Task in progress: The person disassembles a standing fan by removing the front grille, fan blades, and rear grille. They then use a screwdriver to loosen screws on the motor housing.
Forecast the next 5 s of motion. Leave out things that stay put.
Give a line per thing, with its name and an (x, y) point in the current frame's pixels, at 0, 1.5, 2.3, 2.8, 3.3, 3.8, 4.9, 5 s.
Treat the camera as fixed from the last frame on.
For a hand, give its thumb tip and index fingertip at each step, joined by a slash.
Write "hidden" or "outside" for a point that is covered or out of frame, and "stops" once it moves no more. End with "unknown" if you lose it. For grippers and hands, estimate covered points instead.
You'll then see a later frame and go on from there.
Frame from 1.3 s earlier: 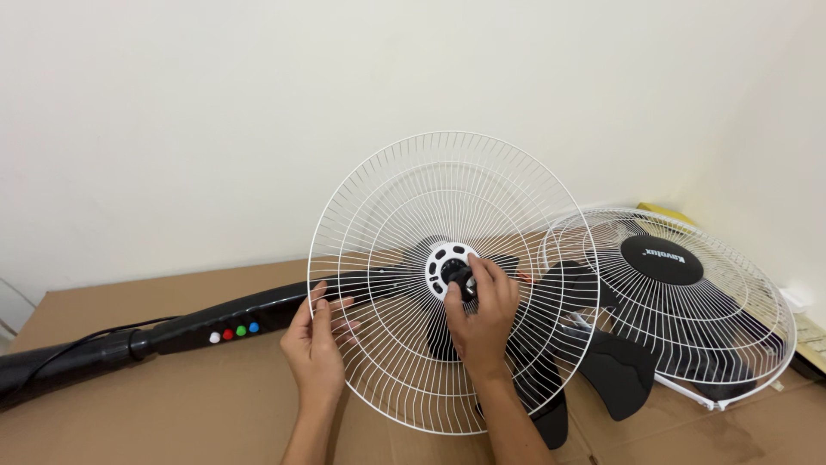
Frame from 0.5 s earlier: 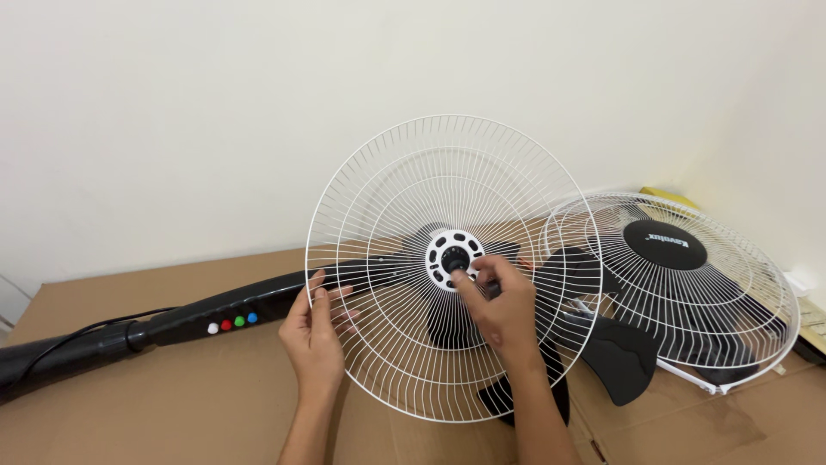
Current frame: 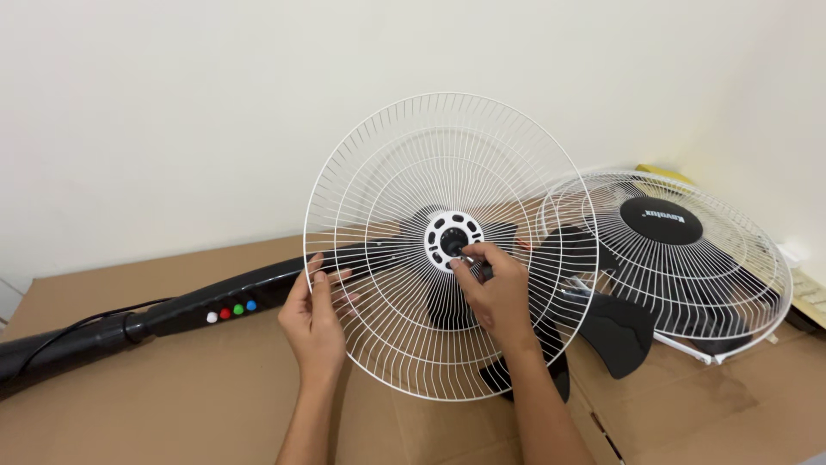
white rear fan grille: (452, 243) (458, 253) (677, 199) (676, 212) stops
black star-shaped lock nut: (480, 270) (602, 279) (700, 299) (684, 307) (606, 271) (524, 234) (528, 266) (528, 266)
black five-blade fan propeller: (539, 310) (539, 310) (539, 310) (539, 310) (539, 310) (539, 310) (407, 353) (402, 345)
black fan stand with motor: (241, 298) (241, 295) (245, 279) stops
left hand: (320, 271)/(321, 251) (301, 280)/(293, 246) (315, 286)/(290, 247) (317, 285)/(292, 246) (318, 286)/(293, 248) (315, 283)/(290, 246) (313, 289)/(293, 246) (312, 290)/(291, 246)
right hand: (455, 259)/(463, 249) (604, 243)/(581, 242) (735, 276)/(725, 279) (729, 263)/(700, 285) (571, 260)/(575, 254) (523, 223)/(524, 212) (455, 331)/(456, 302) (524, 301)/(527, 270)

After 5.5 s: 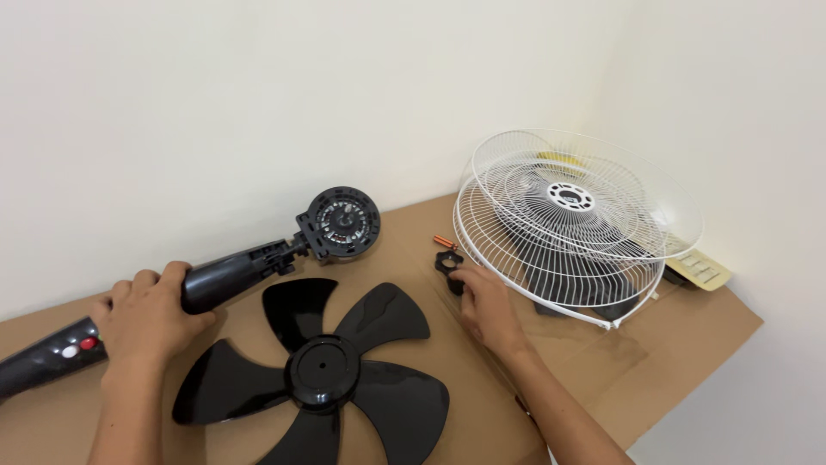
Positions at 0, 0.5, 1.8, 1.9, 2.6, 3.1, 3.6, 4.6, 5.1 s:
flat metal tool with dark end: (527, 412) (527, 412) (527, 412) (527, 412) (459, 284) (401, 254) (361, 265) (353, 271) (347, 266)
right hand: (465, 290)/(455, 275) (474, 297)/(497, 276) (481, 303)/(475, 289) (482, 300)/(475, 287) (478, 299)/(483, 274) (432, 270)/(427, 264) (391, 274)/(389, 270) (383, 283)/(384, 272) (405, 238)/(375, 232)

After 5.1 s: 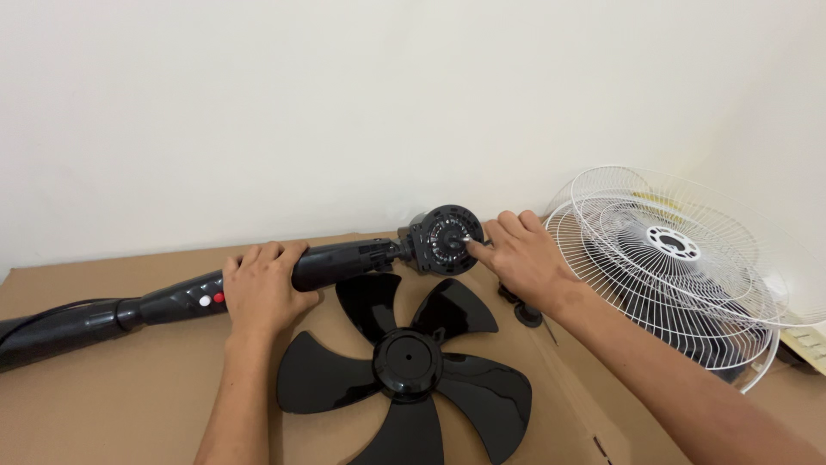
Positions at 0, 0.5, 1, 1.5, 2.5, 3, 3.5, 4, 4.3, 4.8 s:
flat metal tool with dark end: (467, 271) (468, 267) (469, 267) (467, 263) (463, 256) (463, 292) (458, 274) (462, 267) (465, 262) (462, 298)
right hand: (501, 254)/(473, 242) (473, 276)/(472, 275) (472, 275)/(470, 277) (470, 276)/(479, 290) (487, 264)/(474, 252) (455, 276)/(460, 290) (454, 276)/(456, 291) (491, 264)/(477, 254) (472, 269)/(472, 265) (452, 271)/(449, 281)

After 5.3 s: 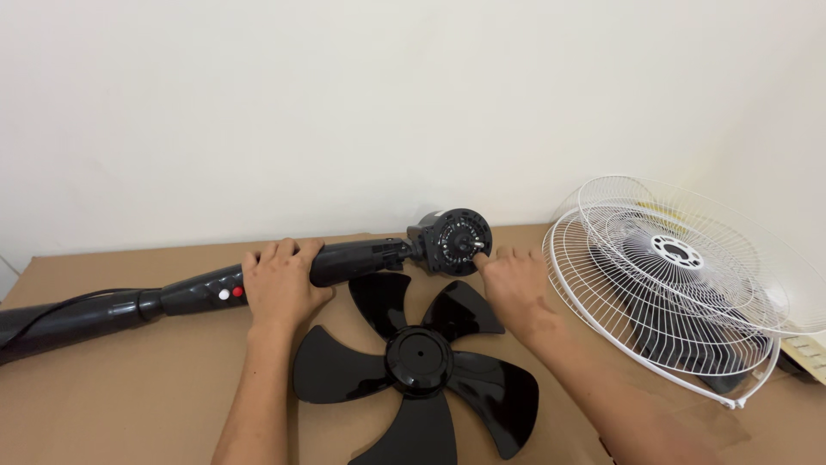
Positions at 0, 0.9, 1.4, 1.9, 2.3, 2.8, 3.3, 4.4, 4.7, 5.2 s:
flat metal tool with dark end: (474, 299) (474, 298) (475, 295) (477, 293) (471, 297) (474, 297) (476, 298) (482, 266) (476, 296) (469, 289)
right hand: (494, 277)/(485, 266) (466, 270)/(462, 282) (495, 269)/(482, 257) (467, 266)/(468, 281) (462, 266)/(462, 281) (493, 269)/(486, 261) (466, 269)/(464, 283) (485, 273)/(483, 275) (468, 274)/(462, 285) (466, 267)/(458, 276)

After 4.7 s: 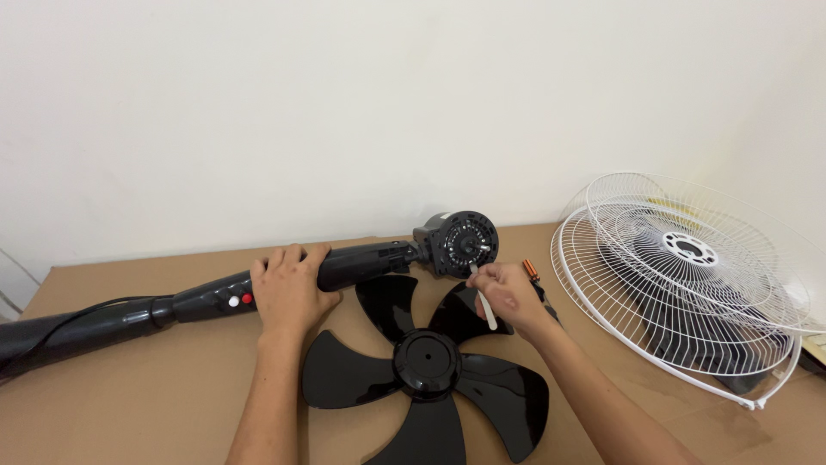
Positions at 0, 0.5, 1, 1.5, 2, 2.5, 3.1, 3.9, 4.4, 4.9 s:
flat metal tool with dark end: (484, 300) (477, 292) (482, 296) (488, 300) (479, 297) (477, 266) (484, 301) (475, 304) (476, 286) (478, 267)
right hand: (476, 277)/(470, 288) (474, 270)/(466, 279) (501, 276)/(492, 269) (479, 275)/(473, 287) (476, 271)/(469, 282) (496, 275)/(489, 268) (476, 276)/(470, 285) (470, 274)/(465, 285) (498, 279)/(493, 275) (481, 275)/(482, 279)

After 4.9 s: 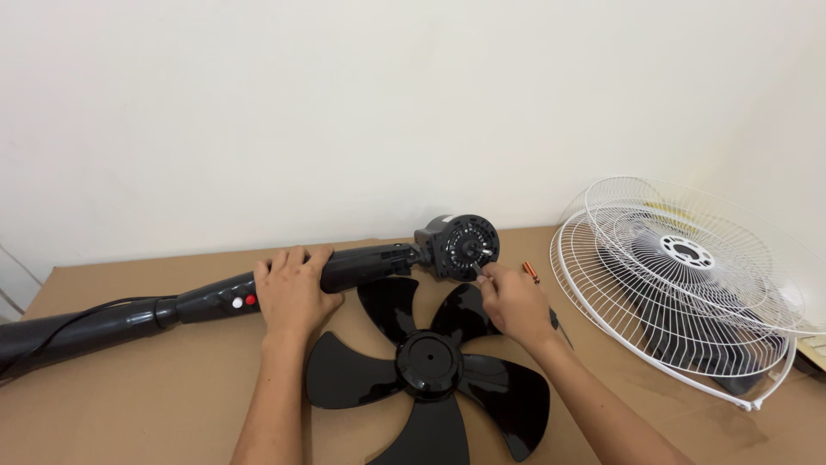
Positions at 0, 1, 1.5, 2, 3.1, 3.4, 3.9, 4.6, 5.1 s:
black star-shaped lock nut: (534, 291) (534, 291) (534, 291) (534, 291) (534, 291) (546, 278) (539, 289) hidden hidden
flat metal tool with dark end: (479, 270) hidden hidden (553, 324) (553, 313) stops
orange-handled screwdriver: (532, 274) (532, 274) (532, 274) (532, 274) (535, 275) (527, 280) (563, 239) (532, 273) (522, 275)
right hand: (482, 278)/(483, 282) (481, 278)/(483, 280) (529, 303)/(518, 287) (538, 329)/(525, 318) (543, 294)/(551, 307) (544, 300)/(550, 306) (564, 265)/(561, 264) (508, 269)/(505, 269) (500, 270)/(502, 264)

